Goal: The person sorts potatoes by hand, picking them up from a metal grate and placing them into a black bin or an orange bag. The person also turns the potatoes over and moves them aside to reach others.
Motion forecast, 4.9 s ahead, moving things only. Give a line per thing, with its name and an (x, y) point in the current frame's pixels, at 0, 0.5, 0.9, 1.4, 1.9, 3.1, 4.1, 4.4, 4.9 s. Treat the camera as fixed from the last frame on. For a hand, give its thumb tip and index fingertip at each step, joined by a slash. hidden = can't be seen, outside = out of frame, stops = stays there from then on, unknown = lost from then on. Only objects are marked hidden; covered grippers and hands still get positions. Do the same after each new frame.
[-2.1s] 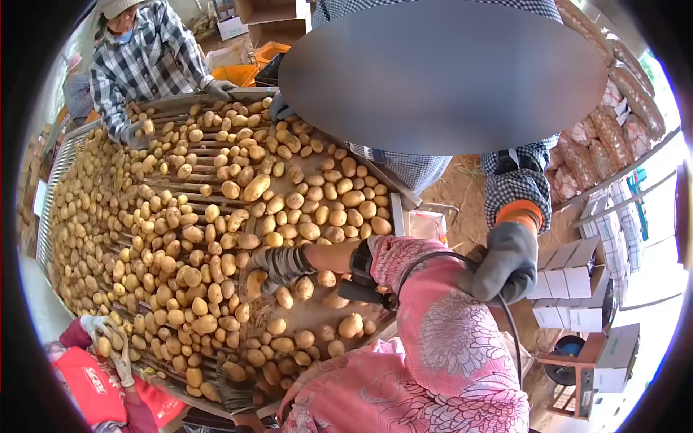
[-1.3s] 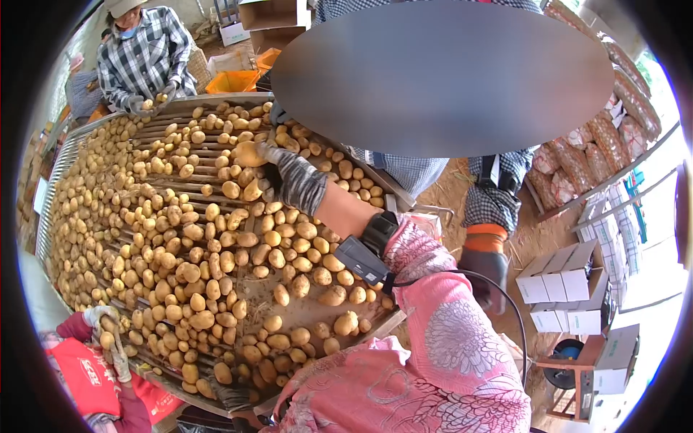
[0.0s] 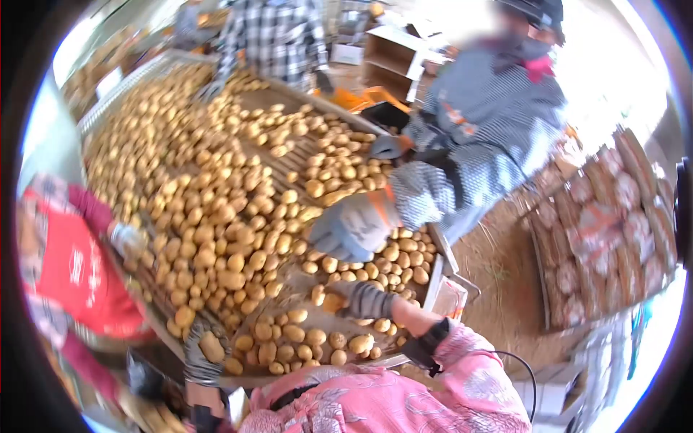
oblong brown potato: (212, 346) (213, 334) (214, 324) (216, 313) (237, 357) outside hidden hidden hidden
oval tan potato: hidden (333, 199) (336, 198) (302, 247) (242, 327) outside outside (186, 416) hidden
left hand: (194, 323)/(207, 326) (161, 247)/(159, 250) (159, 253)/(153, 256) (200, 291)/(212, 290) (223, 340)/(237, 332) outside outside/(156, 426) (164, 409)/(160, 397) (214, 340)/(204, 330)
right hand: (338, 316)/(327, 289) (334, 168)/(339, 173) (345, 168)/(350, 167) (305, 250)/(295, 233) (262, 300)/(253, 293) unknown

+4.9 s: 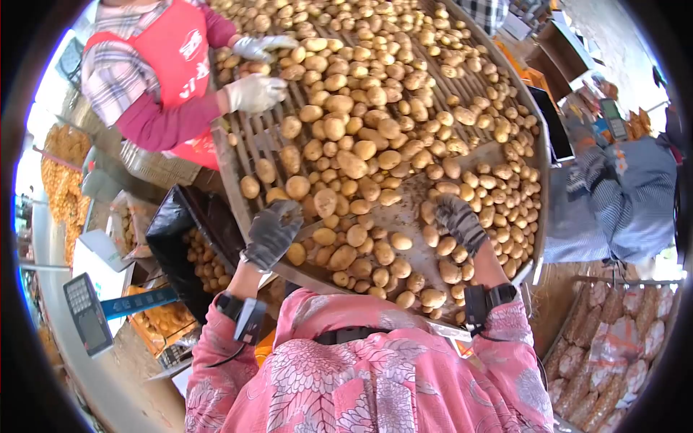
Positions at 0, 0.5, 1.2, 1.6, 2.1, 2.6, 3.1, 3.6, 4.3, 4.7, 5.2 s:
round tan potato: (297, 187) (297, 187) (297, 187) (304, 187) (300, 194) (311, 231) (240, 265) (213, 327) hidden hidden hidden
large oblong yellow potato: hidden (352, 214) (321, 244) (318, 233) (314, 220) (329, 259) (266, 284) (234, 334) hidden hidden hidden
oval tan potato: hidden hidden (401, 235) (411, 237) (425, 231) (346, 225) (264, 240) (222, 303) hidden hidden hidden
large tan potato: hidden hidden hidden (386, 245) (386, 245) (386, 245) (386, 245) (386, 245) (386, 245) (389, 243) (367, 241)
left hand: (298, 220)/(291, 204) (351, 232)/(346, 201) (320, 212)/(320, 209) (317, 193)/(288, 176) (277, 185)/(301, 186) (281, 212)/(326, 208) (208, 268)/(253, 241) (194, 337)/(216, 307) (273, 382)/(265, 383) (275, 300)/(275, 287) (345, 222)/(363, 223)
right hand: (436, 209)/(430, 200) (421, 222)/(422, 197) (394, 230)/(384, 222) (405, 221)/(397, 215) (435, 219)/(420, 213) (369, 232)/(362, 196) (406, 223)/(398, 217) (404, 211)/(400, 210) (412, 221)/(409, 212) (388, 250)/(385, 224) (379, 248)/(370, 205)

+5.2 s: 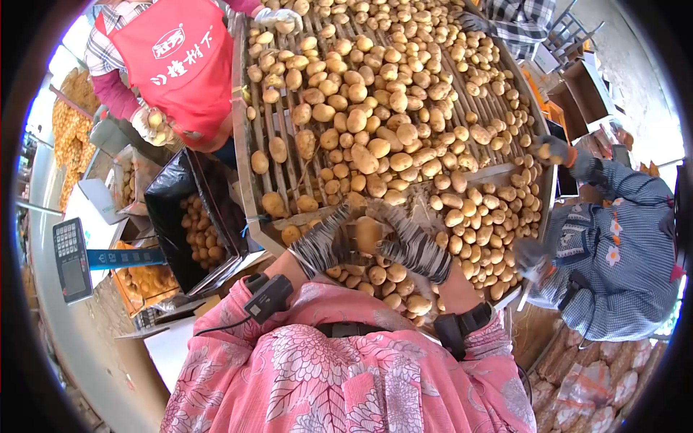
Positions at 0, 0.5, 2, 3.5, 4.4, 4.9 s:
large tan potato: (368, 234) (229, 347) hidden hidden hidden hidden
oblong brown potato: (340, 250) (339, 250) (260, 235) hidden hidden hidden
oval golden potato: (277, 149) (277, 149) (277, 149) (292, 164) (327, 258) (193, 242)
round brown potato: hidden hidden hidden hidden (360, 219) (211, 255)
left hand: (350, 212)/(367, 217) (234, 340)/(230, 334) (240, 211)/(264, 217) (290, 194)/(298, 160) (325, 218)/(357, 226) (209, 246)/(212, 249)
right hand: (379, 243)/(378, 200) (358, 247)/(350, 229) (429, 287)/(427, 279) (426, 304)/(428, 289) (360, 239)/(361, 202) (420, 258)/(421, 237)

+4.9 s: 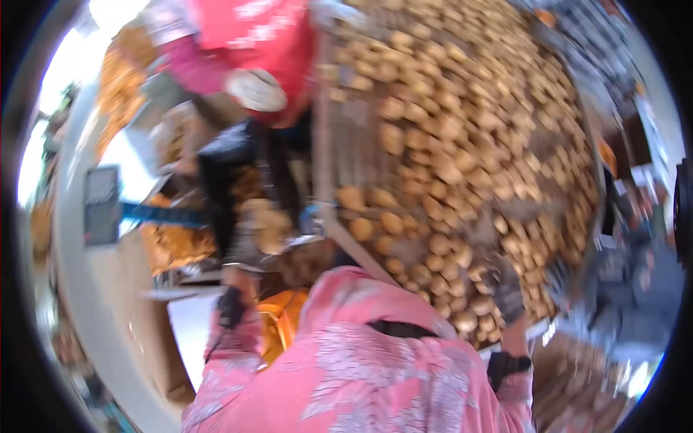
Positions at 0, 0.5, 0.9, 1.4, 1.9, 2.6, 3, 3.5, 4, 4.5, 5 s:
large oblong tan potato: hidden (464, 321) (462, 320) (447, 246) (411, 233) (399, 269) (243, 267) hidden hidden hidden hidden
round tan potato: hidden hidden hidden hidden (471, 267) (421, 242) hidden hidden hidden hidden hidden
left hand: (273, 222)/(274, 226) (366, 233)/(369, 221) (424, 266)/(424, 260) (456, 229)/(459, 241) (409, 241)/(413, 209) (416, 264)/(422, 243) (236, 255)/(241, 251) (258, 334)/(253, 330) (382, 238)/(382, 233) (421, 134)/(411, 97) (460, 205)/(465, 165)
right hand: (482, 275)/(486, 256) (474, 317)/(480, 304) (461, 327)/(471, 312) (467, 295)/(474, 275) (473, 277)/(470, 255) (455, 243)/(432, 209) (498, 257)/(487, 252) (507, 251)/(496, 245) (481, 270)/(481, 263) (455, 138)/(462, 111) (471, 197)/(476, 171)

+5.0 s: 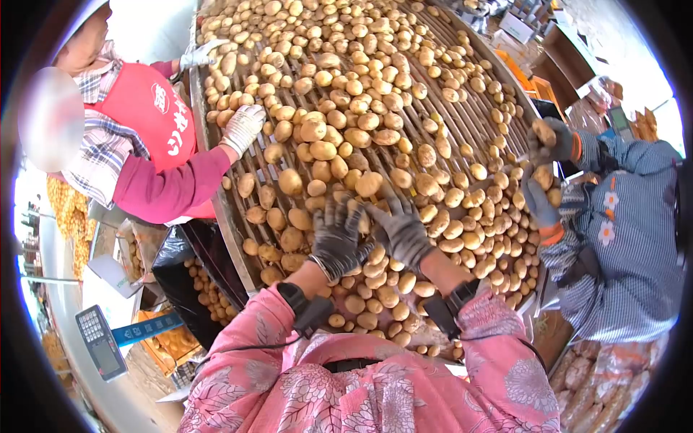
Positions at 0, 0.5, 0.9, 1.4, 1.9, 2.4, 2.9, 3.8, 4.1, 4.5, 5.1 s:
oval yellow potato: hidden (328, 151) (319, 128) (340, 251) (247, 307) (225, 349) hidden hidden hidden hidden hidden
round yellow potato: hidden hidden hidden hidden hidden hidden hidden hidden hidden (411, 242) (382, 272)
left hand: (370, 243)/(358, 203) (358, 198)/(359, 178) (326, 165)/(328, 142) (335, 259)/(331, 231) (241, 300)/(257, 283) (211, 334)/(221, 334) (173, 374)/(175, 370) (395, 302)/(405, 282) (387, 303)/(386, 280) (377, 277)/(379, 266) (371, 258)/(386, 259)
right hand: (377, 232)/(372, 204) (439, 301)/(443, 277) (440, 300)/(446, 279) (440, 300)/(445, 280) (443, 298)/(445, 275) (439, 298)/(444, 275) (438, 299)/(441, 275) (448, 297)/(451, 282) (440, 272)/(442, 263) (409, 257)/(416, 238) (491, 287)/(496, 279)

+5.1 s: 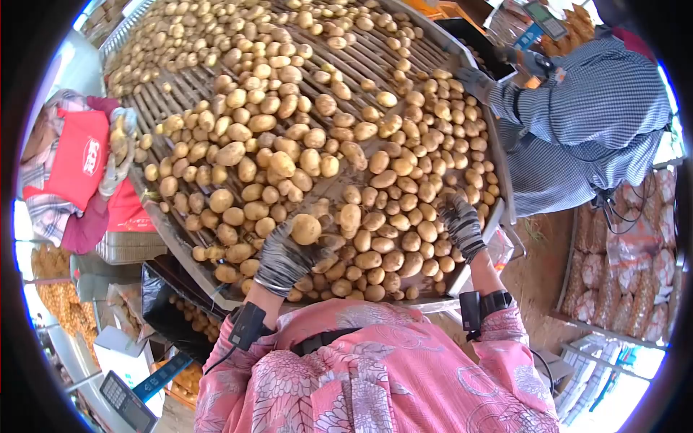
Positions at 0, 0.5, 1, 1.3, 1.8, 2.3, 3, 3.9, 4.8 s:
round yellow potato: (305, 228) (313, 247) (329, 269) (323, 271) (314, 258) (317, 258) (323, 265) (285, 284) hidden
oval yellow potato: hidden (428, 230) (415, 228) (333, 246) (315, 229) (310, 228) (318, 234) (269, 243) hidden
oval yellow potato: hidden hidden hidden hidden (391, 180) (335, 240) (339, 248) (292, 231) hidden
small round tan potato: hidden hidden hidden hidden hidden hidden (470, 188) (293, 258) hidden
left hand: (286, 218)/(308, 215) (303, 233)/(315, 226) (337, 248)/(344, 234) (330, 246)/(335, 241) (293, 215)/(329, 221) (290, 213)/(328, 215) (291, 219)/(329, 220) (247, 230)/(293, 215) (193, 348)/(194, 340)
right hand: (440, 207)/(444, 196) (430, 244)/(439, 228) (411, 240)/(421, 217) (400, 197)/(405, 174) (387, 191)/(395, 167) (441, 191)/(455, 173) (468, 197)/(477, 183) (391, 202)/(389, 195) (390, 227)/(387, 218)

